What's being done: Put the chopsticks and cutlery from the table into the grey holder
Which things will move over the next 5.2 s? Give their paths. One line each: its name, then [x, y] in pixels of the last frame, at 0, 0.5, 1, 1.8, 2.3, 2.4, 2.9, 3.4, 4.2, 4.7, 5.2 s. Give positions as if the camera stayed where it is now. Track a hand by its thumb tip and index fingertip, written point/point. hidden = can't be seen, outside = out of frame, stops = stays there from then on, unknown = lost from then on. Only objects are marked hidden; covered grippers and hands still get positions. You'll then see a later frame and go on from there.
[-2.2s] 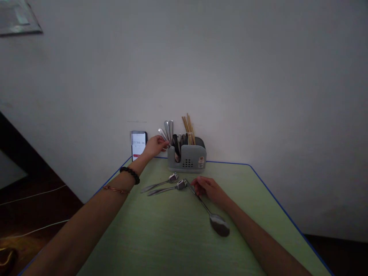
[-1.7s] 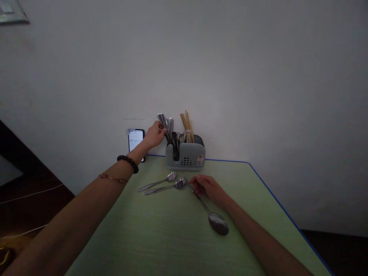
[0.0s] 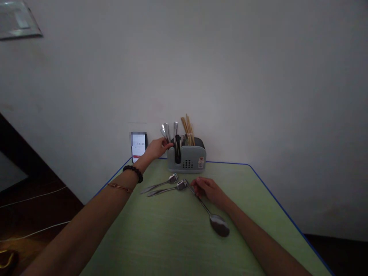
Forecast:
large steel serving spoon: [209, 213] [210, 213] [210, 213] [208, 215] [207, 220] [208, 218] [206, 212] [200, 195] [201, 195] [203, 194] [201, 191]
left hand: [173, 144]/[167, 146] [170, 150]/[167, 155] [180, 190]/[183, 187] [179, 188]/[183, 187] [179, 188]/[182, 187] [179, 188]/[183, 186] [173, 177]/[173, 170] [174, 177]/[173, 170] [172, 177]/[173, 168] [171, 178]/[172, 168] [169, 175]/[173, 168]
right hand: [196, 177]/[192, 187] [195, 179]/[192, 186] [191, 188]/[191, 189] [195, 186]/[201, 188] [203, 191]/[201, 194] [202, 189]/[202, 192] [198, 182]/[197, 188] [205, 172]/[200, 171] [204, 172]/[199, 172] [207, 171]/[202, 171] [208, 169]/[205, 176]

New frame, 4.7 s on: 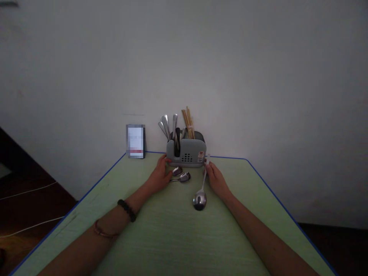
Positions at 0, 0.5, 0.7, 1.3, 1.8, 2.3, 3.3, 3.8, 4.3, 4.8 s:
large steel serving spoon: [203, 187] [201, 184] [201, 184] [201, 173] [198, 175] [206, 181] [201, 181] [203, 160] [182, 117] [179, 133]
small steel spoon: [171, 173] [171, 173] [171, 173] [171, 173] [171, 173] [171, 173] [169, 176] [164, 171] hidden hidden
left hand: [170, 172]/[172, 162] [168, 169]/[173, 162] [178, 175]/[181, 172] [186, 186]/[188, 179] [187, 191]/[189, 178] [187, 191]/[189, 185] [180, 177]/[181, 172] [174, 169]/[175, 161] [169, 157]/[163, 145] [172, 156]/[167, 145]
right hand: [207, 164]/[202, 165] [209, 162]/[205, 170] [207, 162]/[207, 170] [211, 161]/[211, 170] [210, 162]/[207, 169] [221, 157]/[215, 171] [213, 159]/[209, 171] [206, 152]/[203, 159] [179, 108]/[180, 112] [176, 129]/[181, 129]

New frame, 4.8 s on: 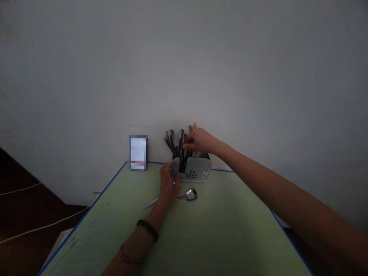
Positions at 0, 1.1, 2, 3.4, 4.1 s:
large steel serving spoon: [185, 150] [185, 149] hidden [195, 149] [195, 149]
left hand: [177, 174]/[173, 163] [177, 175]/[172, 161] [176, 175]/[172, 162] [171, 192]/[171, 180] [157, 204]/[158, 205]
right hand: [184, 148]/[189, 149] [183, 134]/[183, 134] [189, 139]/[189, 136] [200, 183]/[201, 165] [191, 198]/[190, 191]

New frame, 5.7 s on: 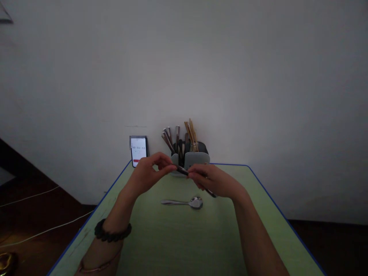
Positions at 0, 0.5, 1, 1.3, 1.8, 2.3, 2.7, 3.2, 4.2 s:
small steel spoon: [195, 179] [195, 173] [193, 165] [182, 172] [183, 174] [180, 177] [176, 178] stops
left hand: [175, 166]/[171, 165] [177, 167]/[176, 172] [182, 178]/[186, 180] [180, 178]/[180, 179] [179, 178]/[177, 180] [181, 181]/[179, 186] [180, 179]/[176, 185] [179, 179]/[176, 185] [182, 181]/[176, 189]
right hand: [190, 174]/[190, 181] [192, 166]/[192, 167] [199, 160]/[201, 157] [200, 160]/[195, 161] [198, 169]/[192, 166] [187, 175]/[186, 174] [192, 167]/[192, 166] [194, 165]/[192, 164] [189, 174]/[190, 174]

